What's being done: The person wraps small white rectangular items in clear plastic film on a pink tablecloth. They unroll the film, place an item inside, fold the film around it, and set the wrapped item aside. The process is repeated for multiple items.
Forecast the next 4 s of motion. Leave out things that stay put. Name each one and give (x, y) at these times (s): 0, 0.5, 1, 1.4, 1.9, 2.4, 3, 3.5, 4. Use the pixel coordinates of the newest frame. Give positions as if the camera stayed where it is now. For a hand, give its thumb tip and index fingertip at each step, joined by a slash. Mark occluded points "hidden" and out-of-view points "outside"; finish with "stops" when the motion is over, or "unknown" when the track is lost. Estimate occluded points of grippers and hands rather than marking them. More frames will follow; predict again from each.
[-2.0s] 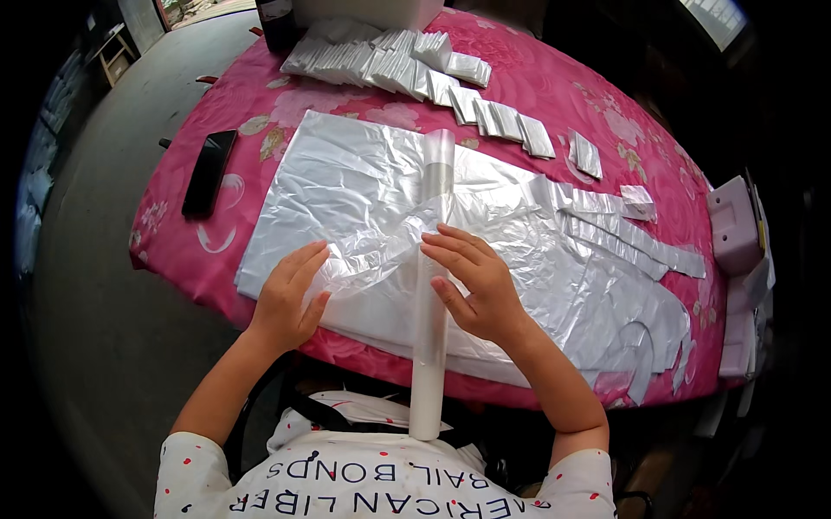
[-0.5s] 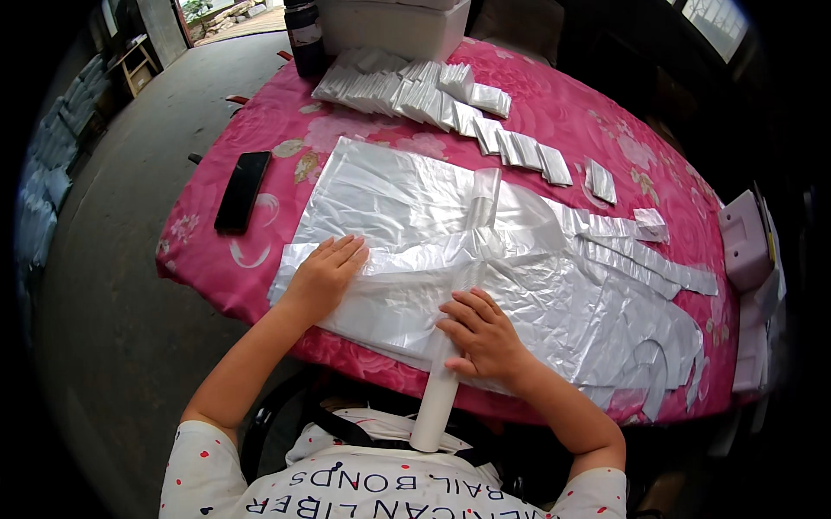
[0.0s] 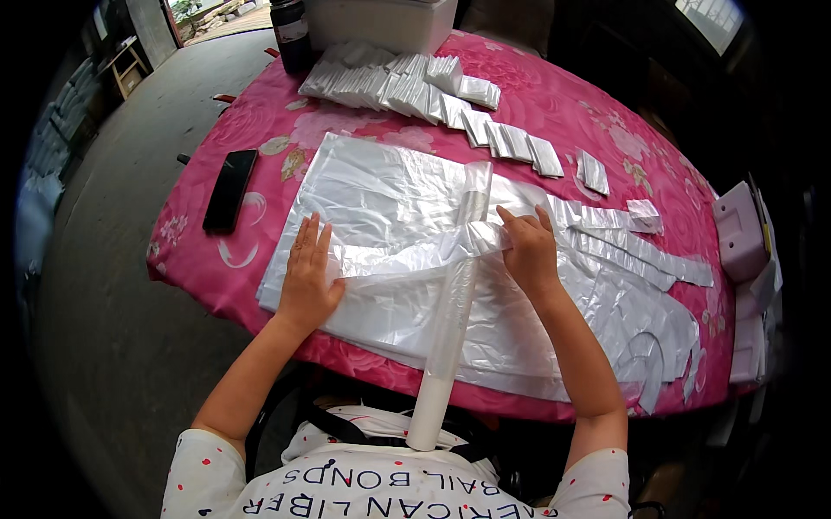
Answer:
white plastic tube: (456, 311) (456, 311) (455, 312) (457, 314) (457, 314) (459, 313) (412, 302) (349, 263) (380, 243)
clear plastic bag: (379, 244) (383, 248) (382, 250) (381, 248) (379, 247) (393, 265) (365, 242) (360, 235) (398, 202)
left hand: (337, 277)/(328, 224) (331, 276)/(330, 239) (344, 294)/(342, 241) (324, 305)/(333, 291) (277, 301)/(289, 291) (421, 203)/(437, 168) (334, 339)/(332, 273) (307, 365)/(288, 326) (327, 395)/(371, 366)
right hand: (506, 235)/(498, 207) (652, 268)/(663, 264) (452, 304)/(449, 272) (395, 330)/(391, 286) (371, 366)/(355, 323) (451, 367)/(449, 330) (353, 361)/(350, 309) (323, 294)/(316, 261) (414, 229)/(353, 215)

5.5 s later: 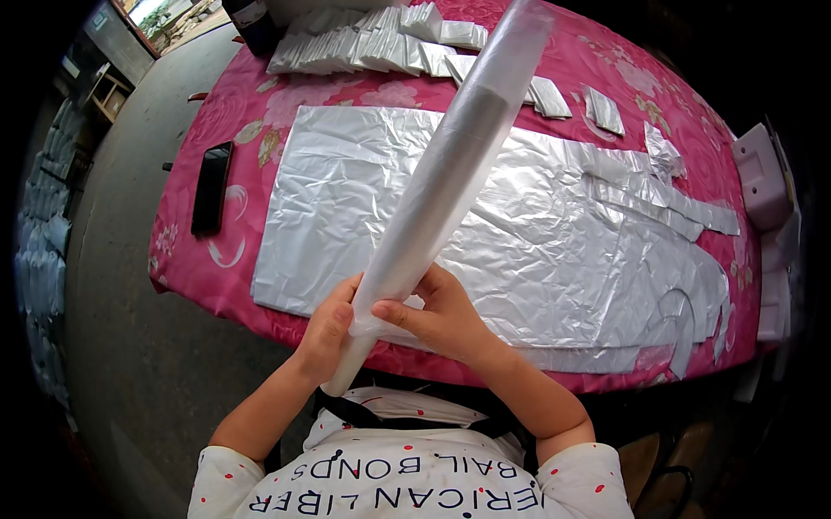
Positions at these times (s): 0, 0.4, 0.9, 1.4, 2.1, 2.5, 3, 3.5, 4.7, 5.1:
white plastic tube: (418, 231) (395, 324) (384, 308) (421, 232) (420, 222) (411, 223) (415, 219) (423, 220) (451, 233) (436, 224)
clear plastic bag: (448, 175) (433, 275) (414, 250) (437, 187) (447, 191) (438, 192) (441, 193) (444, 193) (468, 201) (455, 178)
left hand: (342, 304)/(386, 287) (365, 379)/(366, 362) (363, 380)/(358, 351) (414, 358)/(379, 286) (399, 356)/(383, 310) (397, 352)/(378, 302) (393, 353)/(378, 300) (403, 361)/(384, 289) (407, 395)/(422, 322) (382, 382)/(423, 332)
right hand: (374, 314)/(378, 267) (502, 191)/(506, 175) (499, 217)/(512, 191) (382, 312)/(395, 267) (410, 302)/(411, 283) (418, 322)/(419, 290) (419, 312)/(416, 284) (419, 325)/(414, 319) (420, 350)/(415, 320) (405, 366)/(399, 338)

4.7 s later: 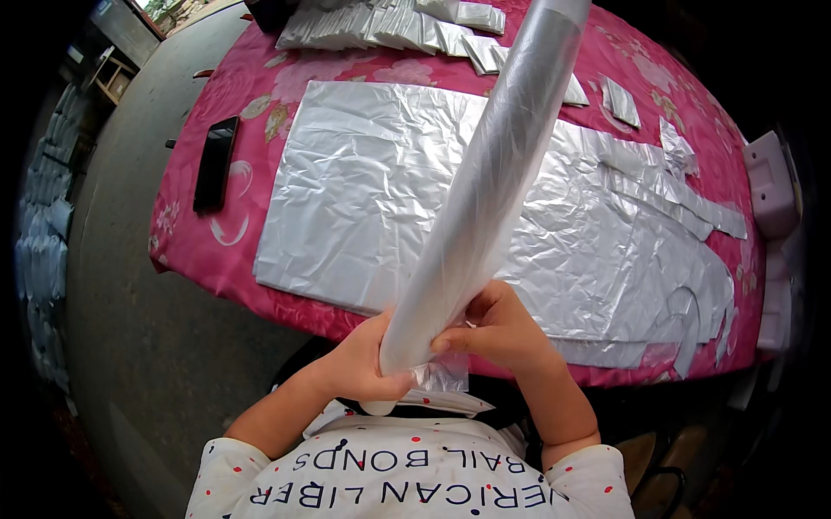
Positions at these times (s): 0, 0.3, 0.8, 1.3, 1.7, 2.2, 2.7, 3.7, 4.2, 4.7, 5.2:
white plastic tube: (467, 214) (453, 204) (445, 253) (386, 323) (378, 328) (362, 355) (408, 306) (457, 230) (571, 168) (484, 181) (476, 200)
clear plastic bag: (487, 182) (473, 157) (474, 217) (418, 292) (409, 297) (492, 251) (482, 227) (462, 197) (459, 226) (458, 238) (458, 243)
left hand: (415, 382)/(432, 306) (390, 368)/(433, 316) (394, 322)/(401, 316) (353, 375)/(354, 366) (348, 375)/(353, 368) (331, 400)/(339, 388) (351, 326)/(366, 278) (447, 375)/(453, 304) (414, 363)/(432, 285) (439, 377)/(450, 313) (436, 339)/(443, 321)
right hand: (432, 335)/(427, 304) (415, 352)/(409, 322) (405, 341)/(412, 310) (523, 208)/(516, 199) (478, 230)/(479, 234) (575, 172)/(574, 179) (561, 157)/(561, 163) (478, 272)/(475, 224) (576, 200)/(578, 161) (513, 207)/(495, 173) (486, 343)/(459, 323)

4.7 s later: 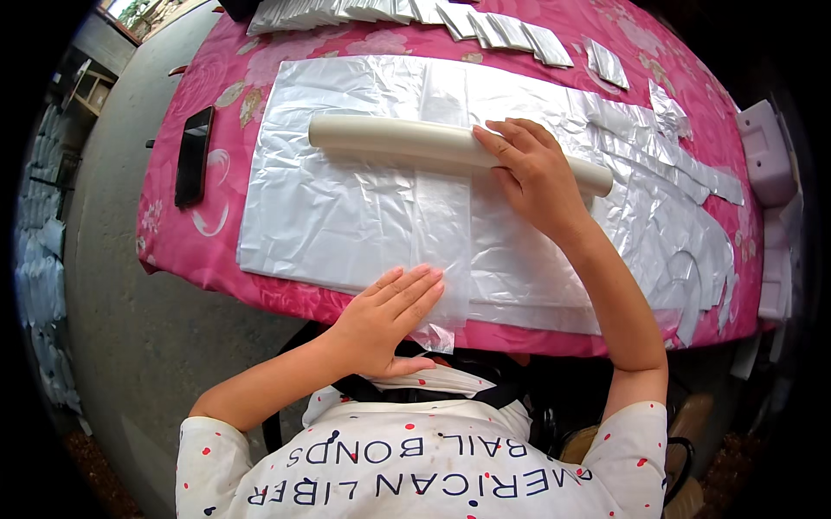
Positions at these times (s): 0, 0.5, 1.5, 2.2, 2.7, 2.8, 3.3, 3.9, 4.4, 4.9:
white plastic tube: (465, 145) (457, 165) stops
left hand: (433, 355)/(440, 287) (427, 315)/(434, 296) (409, 300)/(410, 292) (406, 300)/(409, 293) (407, 302)/(412, 297) (407, 301)/(412, 295) (422, 332)/(428, 320) (417, 331)/(429, 319) (413, 318)/(421, 314) (409, 333)/(413, 326)
right hand: (499, 172)/(477, 137) (480, 316)/(449, 296) (442, 324)/(441, 317) (440, 316)/(437, 303) (434, 312)/(433, 301) (435, 302)/(435, 283) (455, 290)/(451, 241) (467, 324)/(444, 303) (475, 293)/(442, 263) (494, 222)/(473, 181)

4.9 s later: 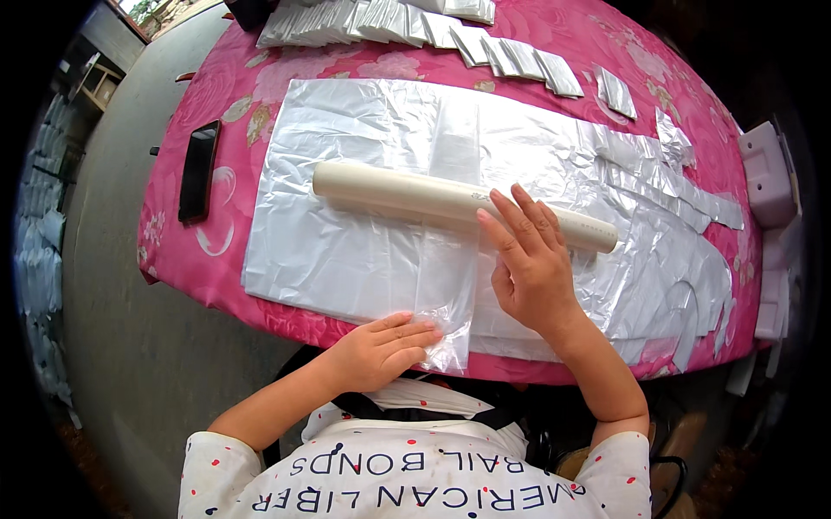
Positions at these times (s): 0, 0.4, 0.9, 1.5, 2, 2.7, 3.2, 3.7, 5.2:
white plastic tube: (467, 202) (460, 219) (477, 128) stops
clear plastic bag: (448, 247) (448, 248) (449, 245) (454, 249) (451, 207) (452, 210) (455, 251) (457, 264) (455, 222)
left hand: (413, 361)/(417, 354) (416, 359)/(416, 359) (414, 369)/(418, 365) (421, 316)/(446, 278) (442, 265)/(431, 206) (442, 260)/(448, 214) (432, 302)/(453, 274) (428, 300)/(448, 283) (475, 250)/(448, 179)
right hand: (501, 256)/(483, 216) (497, 240)/(483, 198) (493, 232)/(451, 199) (475, 299)/(454, 279) (465, 229)/(477, 252) (477, 258)/(465, 217) (482, 284)/(459, 266) (486, 290)/(466, 271) (465, 224)/(476, 231)

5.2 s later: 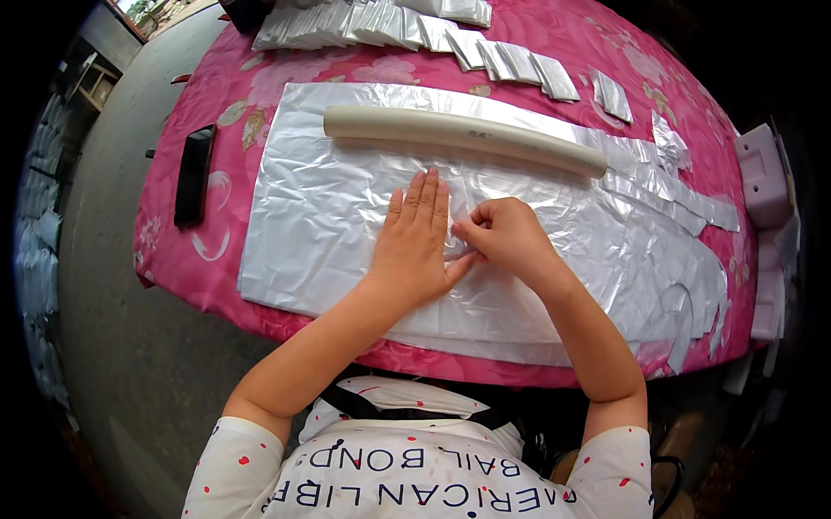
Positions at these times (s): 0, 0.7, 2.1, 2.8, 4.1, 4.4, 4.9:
clear plastic bag: (448, 227) (450, 230) (422, 220) (403, 371) (408, 300) (409, 315) (417, 310)
left hand: (468, 255)/(441, 184) (474, 262)/(444, 188) (387, 384)/(394, 374) (395, 387)/(394, 386) (397, 321)/(399, 302) (400, 327)/(408, 309) (392, 304)/(400, 303)
right hand: (458, 229)/(470, 236) (457, 235)/(471, 238) (391, 259)/(399, 197) (396, 385)/(373, 336) (436, 305)/(415, 273) (426, 314)/(402, 286) (436, 311)/(426, 271)

